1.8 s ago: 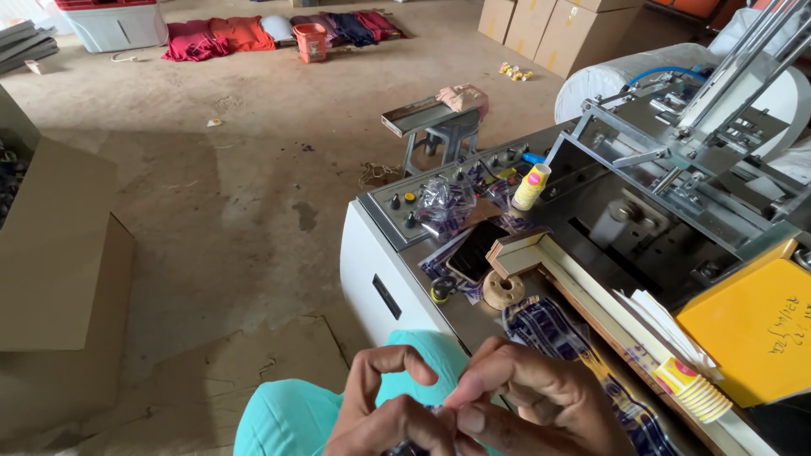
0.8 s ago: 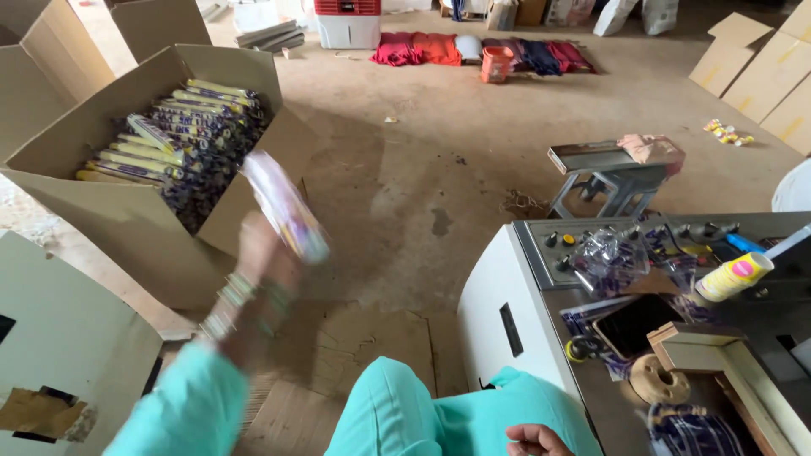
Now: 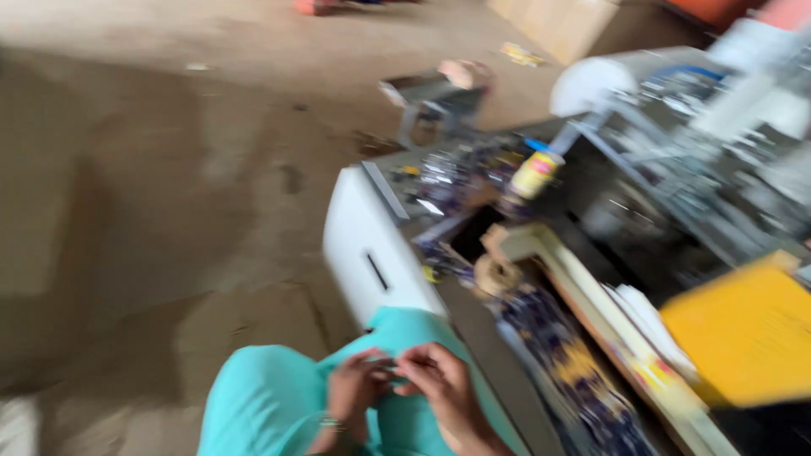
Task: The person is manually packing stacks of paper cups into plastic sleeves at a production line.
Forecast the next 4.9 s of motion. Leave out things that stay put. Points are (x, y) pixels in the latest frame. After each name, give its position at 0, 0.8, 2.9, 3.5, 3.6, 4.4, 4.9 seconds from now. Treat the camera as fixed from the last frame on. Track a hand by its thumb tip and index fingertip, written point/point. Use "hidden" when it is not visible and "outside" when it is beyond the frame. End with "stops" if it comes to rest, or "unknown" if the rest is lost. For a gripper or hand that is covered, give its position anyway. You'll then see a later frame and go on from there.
short stack of yellow paper cups: (661, 379) (675, 389) (549, 246) stops
left hand: (369, 358)/(373, 354) (363, 369)/(358, 367) (352, 367)/(350, 360) (352, 367)/(349, 366) stops
right hand: (407, 360)/(404, 360) (688, 397)/(715, 428) (545, 355)/(552, 339) stops

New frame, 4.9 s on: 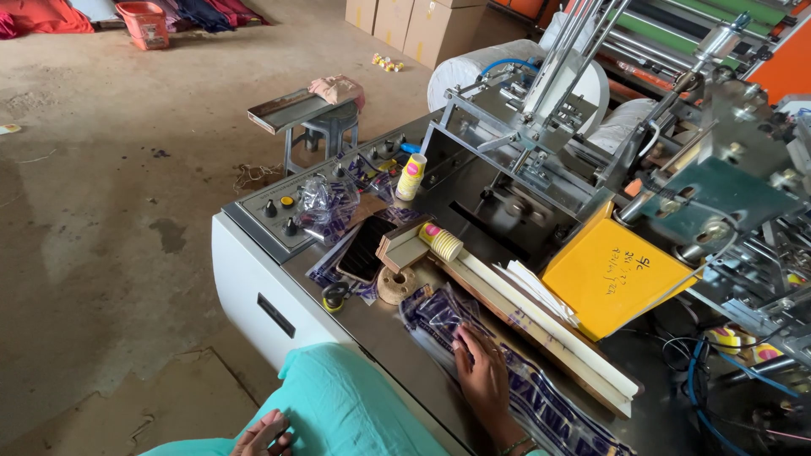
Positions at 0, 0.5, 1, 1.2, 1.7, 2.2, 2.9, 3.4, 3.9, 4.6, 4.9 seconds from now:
empty clear printed plastic sleeve: hidden hidden (505, 360) (507, 359) (506, 363) (479, 374) (435, 395) (425, 392) stops
left hand: (280, 418)/(276, 419) (282, 419)/(276, 418) (281, 415)/(276, 417) (281, 415)/(277, 416) (281, 413)/(277, 415) (294, 394)/(292, 389) (288, 389)/(300, 391) (285, 389)/(293, 386) (291, 392)/(298, 397) (307, 395)/(310, 399) (293, 389)/(300, 387)
right hand: (457, 345)/(463, 329) (453, 346)/(459, 326) (457, 343)/(482, 315) (457, 340)/(494, 309) (462, 342)/(487, 314) (423, 371)/(422, 349) (351, 414)/(348, 387) (342, 406)/(339, 391) (334, 421)/(335, 377) (324, 429)/(332, 376) (330, 430)/(334, 394)

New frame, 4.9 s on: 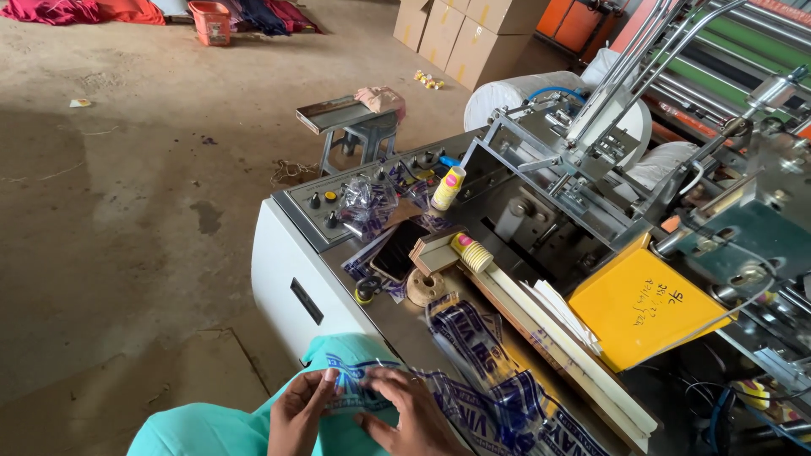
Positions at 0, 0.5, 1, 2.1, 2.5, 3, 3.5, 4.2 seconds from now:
left hand: (329, 376)/(334, 376) (330, 380)/(324, 392) (329, 380)/(332, 376) (349, 384)/(355, 385) (354, 386)/(346, 406) (351, 387)/(352, 398) (346, 386)/(338, 399) (350, 393)/(330, 401)
right hand: (364, 419)/(369, 385) (363, 425)/(368, 390) (356, 427)/(364, 391) (357, 364)/(361, 365) (358, 365)/(362, 368) (357, 365)/(361, 366) (356, 361)/(365, 350) (347, 374)/(354, 371)

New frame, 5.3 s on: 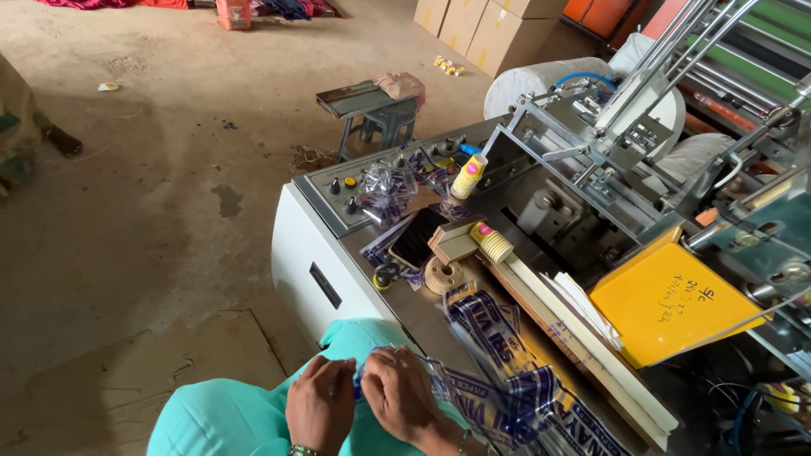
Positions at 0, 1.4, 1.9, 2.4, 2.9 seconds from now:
empty clear printed plastic sleeve: (469, 396) hidden (317, 373) (314, 366) (312, 361)
pile of purple printed plastic sleeves: (530, 384) (535, 385) (553, 387) stops
right hand: (368, 369)/(378, 384) (545, 363)/(549, 386) (531, 356)/(529, 355) (624, 397)/(618, 383) (507, 408)/(544, 357)

